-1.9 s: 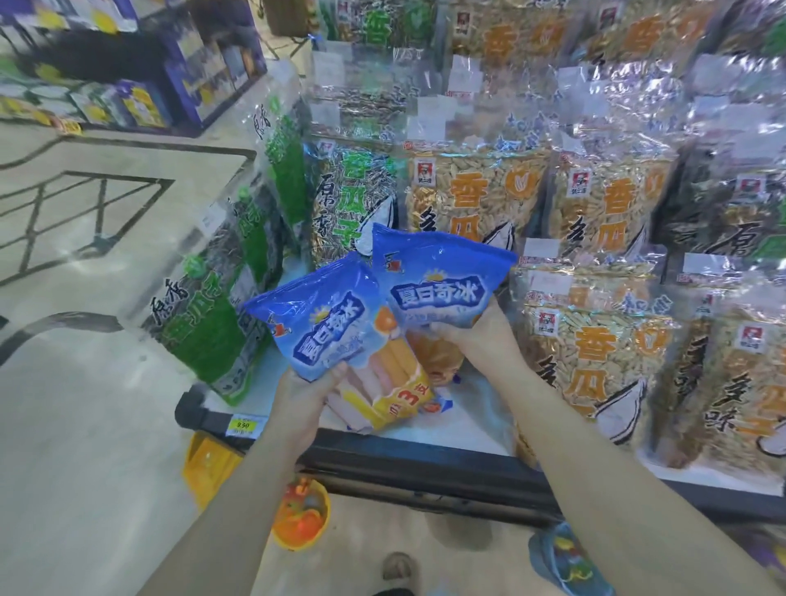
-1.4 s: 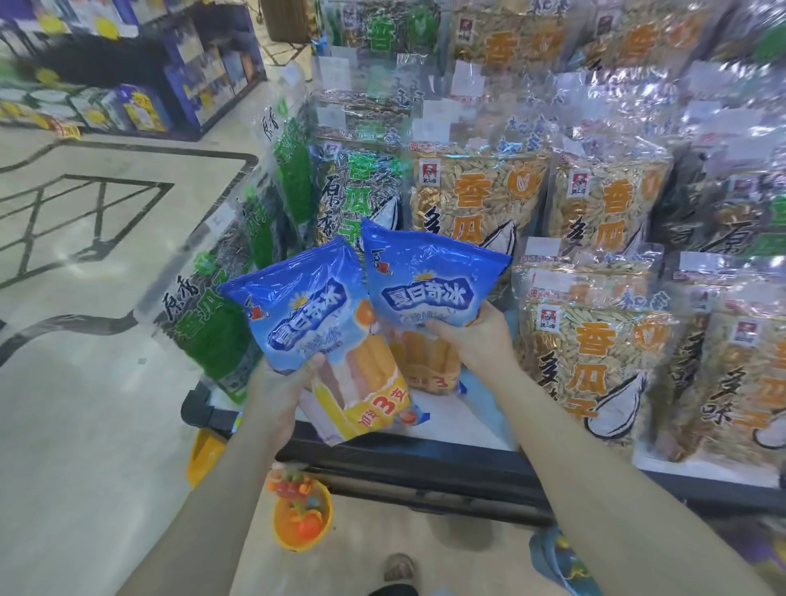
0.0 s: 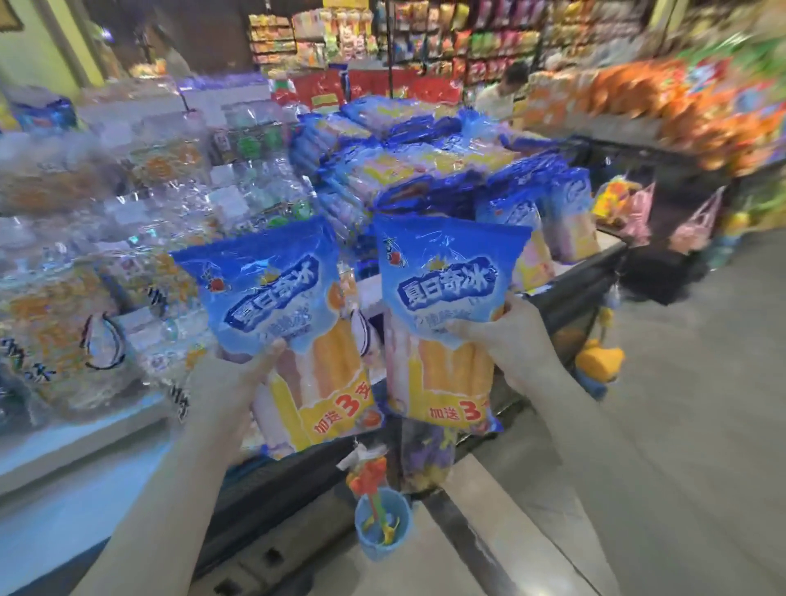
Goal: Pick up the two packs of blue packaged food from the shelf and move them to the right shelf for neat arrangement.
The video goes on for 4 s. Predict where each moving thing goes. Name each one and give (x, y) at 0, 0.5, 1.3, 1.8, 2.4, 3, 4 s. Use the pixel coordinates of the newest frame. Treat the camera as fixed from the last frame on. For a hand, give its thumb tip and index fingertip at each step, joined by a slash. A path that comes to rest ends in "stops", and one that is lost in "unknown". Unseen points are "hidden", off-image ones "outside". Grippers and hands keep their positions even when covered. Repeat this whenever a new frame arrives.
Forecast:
blue ice pop pack: (255, 322) (405, 272) (444, 237) (451, 241) (432, 211) stops
blue ice pop pack: (447, 322) (516, 285) (510, 239) (501, 234) (479, 247) (457, 265) (463, 257)
right hand: (443, 329)/(459, 303) (522, 285)/(528, 273) (508, 238)/(518, 229) (504, 234)/(510, 224) (489, 247)/(489, 236) (468, 265)/(464, 252) (469, 246)/(476, 241)

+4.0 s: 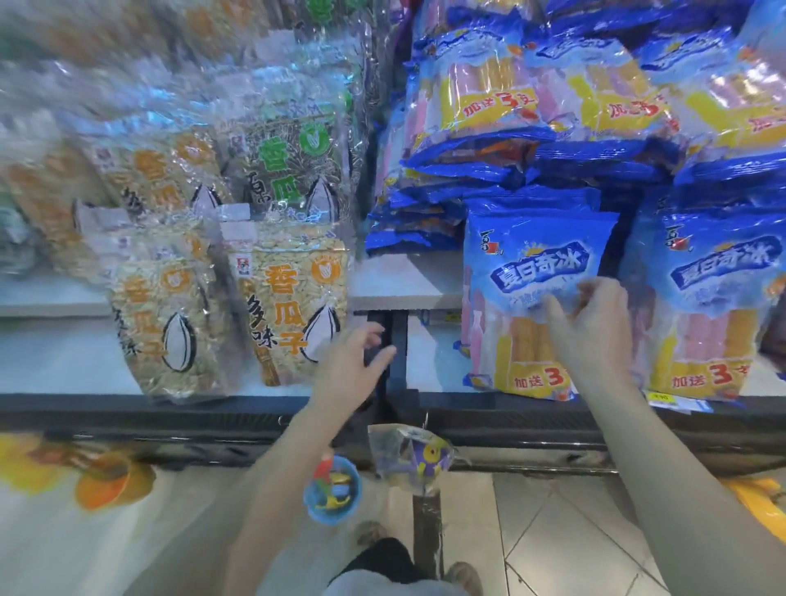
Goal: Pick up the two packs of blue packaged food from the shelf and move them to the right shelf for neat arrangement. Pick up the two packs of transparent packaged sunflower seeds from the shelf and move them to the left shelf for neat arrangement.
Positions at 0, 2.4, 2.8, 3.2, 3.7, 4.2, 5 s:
blue ice pop pack: (534, 305) (452, 322) (452, 322) hidden hidden hidden hidden
clear sunflower seed pack with orange lettering: (290, 310) hidden hidden hidden outside (15, 297) outside
clear sunflower seed pack with orange lettering: hidden (214, 328) (91, 371) (57, 323) (17, 299) outside outside
right hand: (547, 296)/(577, 288) (212, 315)/(228, 300) (79, 352)/(136, 343) (49, 312)/(96, 306) outside/(97, 252) outside/(20, 271) outside/(27, 283)

